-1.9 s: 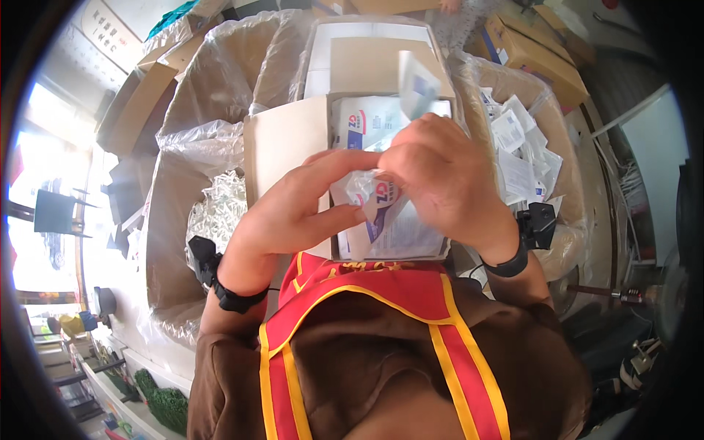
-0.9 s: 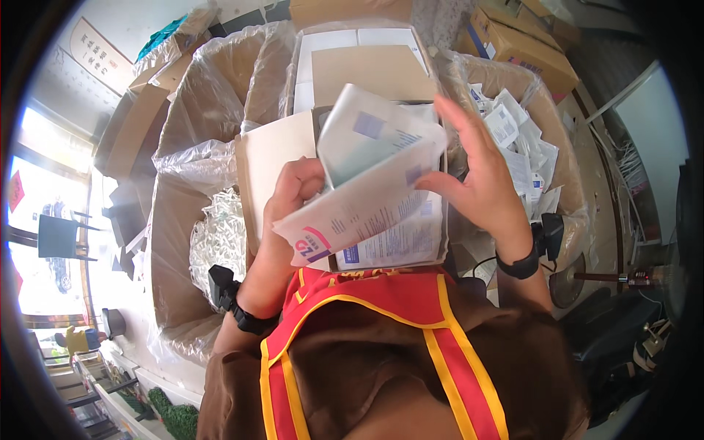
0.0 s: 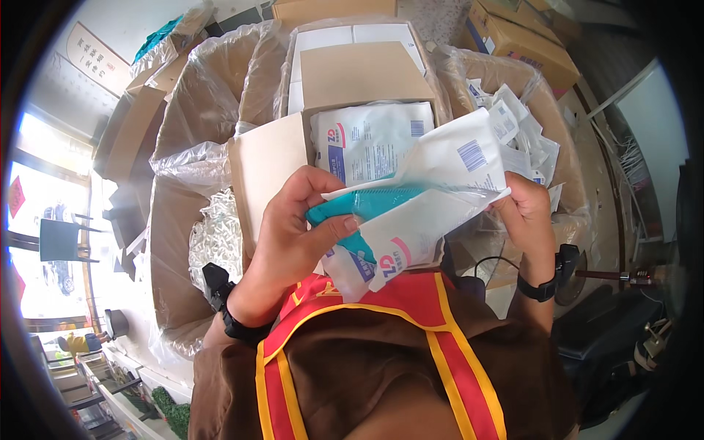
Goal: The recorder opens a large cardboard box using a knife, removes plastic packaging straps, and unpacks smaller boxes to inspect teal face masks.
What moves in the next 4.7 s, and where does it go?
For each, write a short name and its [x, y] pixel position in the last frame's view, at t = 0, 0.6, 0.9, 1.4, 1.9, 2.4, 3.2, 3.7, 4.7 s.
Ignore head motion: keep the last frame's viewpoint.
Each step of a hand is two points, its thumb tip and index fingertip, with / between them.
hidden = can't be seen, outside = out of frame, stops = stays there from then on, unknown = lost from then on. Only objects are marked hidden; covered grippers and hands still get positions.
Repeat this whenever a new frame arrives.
white printed mask pouch: [445, 163] [431, 123] [506, 82] [384, 159] [458, 143] [420, 156] [445, 163] [577, 154] [545, 183]
white printed mask pouch: [401, 233] [403, 228] [356, 172] [372, 201] [450, 186] [426, 198] [436, 211] [572, 165] hidden
teal folded face mask: [357, 205] [334, 228] [295, 169] [294, 152] [294, 133] [314, 250] [320, 248] [217, 237] [292, 276]
teal folded face mask: hidden [363, 142] [469, 36] [327, 176] [413, 125] [371, 144] [373, 135] [232, 124] [291, 270]
pair of white mask pouches: hidden hidden [380, 234] [380, 234] [380, 234] [380, 234] [380, 234] [380, 234] [354, 239]
left hand: [352, 221]/[341, 192] [339, 233]/[344, 209] [291, 188]/[298, 172] [331, 175]/[339, 148] [252, 143]/[249, 137] [326, 154]/[331, 144] [344, 159]/[344, 144] [182, 143]/[178, 129] [313, 217]/[310, 195]
right hand: [489, 192]/[483, 188] [493, 160]/[486, 155] [544, 140]/[532, 127] [452, 156]/[437, 142] [505, 154]/[493, 142] [481, 161]/[468, 149] [483, 166]/[472, 156] [592, 183]/[590, 173] [378, 226]/[379, 207]

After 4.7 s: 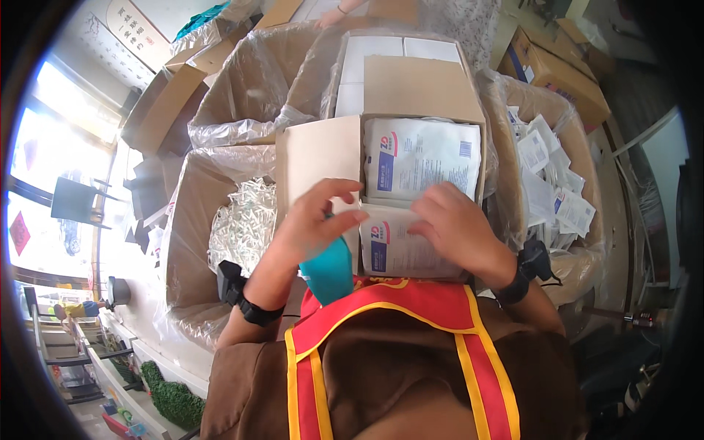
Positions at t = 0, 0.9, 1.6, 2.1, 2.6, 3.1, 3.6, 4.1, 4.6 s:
teal folded face mask: [328, 269] [368, 257] [358, 265] [373, 259] [364, 233] [361, 244] [381, 246] [386, 246] [314, 213]
teal folded face mask: [328, 264] [369, 254] [359, 262] [374, 256] [365, 231] [361, 241] [382, 243] [386, 244] [314, 211]
pair of white mask pouches: [407, 240] [421, 236] [417, 238] [430, 242] [430, 210] [429, 218] [441, 218] [444, 222] [449, 210]
left hand: [359, 215]/[358, 194] [387, 201]/[385, 188] [390, 216]/[385, 204] [399, 193]/[393, 201] [373, 151]/[365, 170] [381, 177]/[383, 172] [398, 187]/[396, 184] [387, 165]/[381, 174] [313, 151]/[303, 128]
right hand: [417, 233]/[421, 215] [421, 209]/[424, 197] [415, 220]/[420, 205] [406, 217]/[423, 204] [415, 252]/[413, 247] [428, 213]/[427, 195] [423, 190]/[427, 172] [417, 220]/[422, 217] [476, 197]/[477, 189]

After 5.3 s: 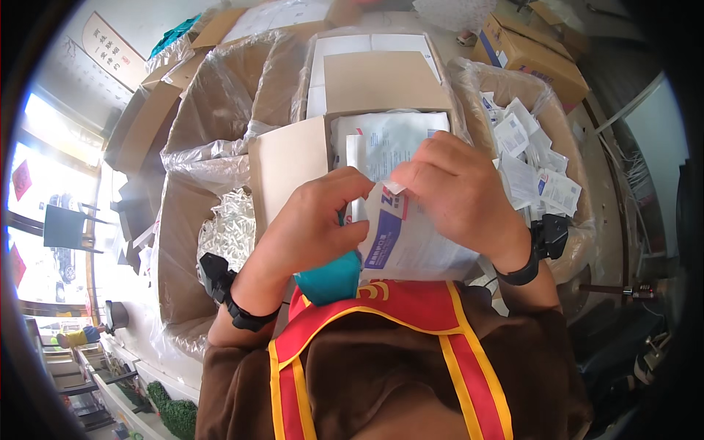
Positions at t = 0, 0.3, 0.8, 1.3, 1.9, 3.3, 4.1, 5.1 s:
teal folded face mask: [329, 277] [346, 275] [330, 274] [310, 239] [324, 248] [334, 220] [294, 241] [342, 218]
teal folded face mask: [329, 275] [346, 275] [330, 274] [310, 235] [324, 245] [335, 207] [298, 238] [346, 216]
pair of white mask pouches: [412, 233] [390, 216] [395, 203] [581, 169] [541, 199] stops
pair of teal face masks: hidden hidden [376, 195] [339, 135] [379, 151] [344, 189] [306, 233] [354, 207]
pair of white mask pouches: [394, 143] [394, 143] [394, 143] [394, 143] [394, 143] [394, 143] [378, 157] [392, 176]
left hand: [361, 225]/[371, 194] [352, 221]/[382, 184] [357, 212]/[364, 190] [305, 158]/[298, 136] [325, 158]/[327, 134] [275, 118]/[296, 146] [282, 163]/[281, 189] [355, 150]/[350, 144]
right hand: [411, 188]/[402, 181] [407, 220]/[401, 211] [470, 192]/[473, 172] [595, 205]/[596, 201] [465, 152]/[455, 143] [367, 211]/[362, 166] [388, 159]/[386, 126] [392, 155]/[382, 133]

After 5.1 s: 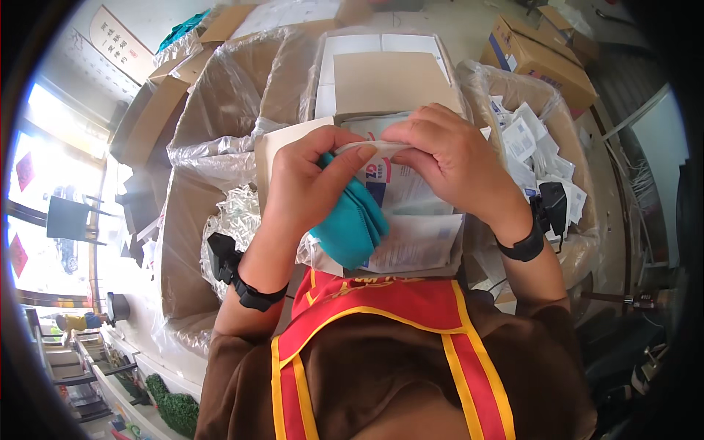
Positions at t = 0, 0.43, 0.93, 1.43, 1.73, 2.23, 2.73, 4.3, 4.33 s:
teal folded face mask: [350, 220] [364, 214] [370, 230] [316, 218] [349, 234] [330, 211] [303, 238] [337, 282] [337, 283]
teal folded face mask: [354, 218] [368, 212] [374, 227] [318, 216] [353, 232] [332, 208] [306, 236] [337, 282] [337, 283]
pair of teal face masks: [363, 209] [376, 203] [384, 219] [324, 209] [360, 226] [336, 199] [313, 229] [339, 280] [339, 281]
pair of white mask pouches: [401, 179] [395, 164] [402, 173] [390, 174] [397, 198] [414, 216] [405, 193] [404, 216] [407, 216]
left hand: [366, 152]/[361, 145] [359, 142]/[355, 149] [368, 153]/[360, 164] [324, 141]/[326, 148] [370, 175]/[367, 170] [330, 123]/[330, 139] [307, 170]/[298, 139] [357, 225]/[365, 193] [356, 225]/[364, 194]
right hand: [402, 158]/[393, 135] [414, 150]/[411, 132] [392, 175]/[397, 165] [413, 294]/[400, 288] [399, 180]/[393, 159] [418, 278]/[409, 273] [432, 174]/[433, 166] [479, 195]/[475, 184] [481, 196]/[478, 185]

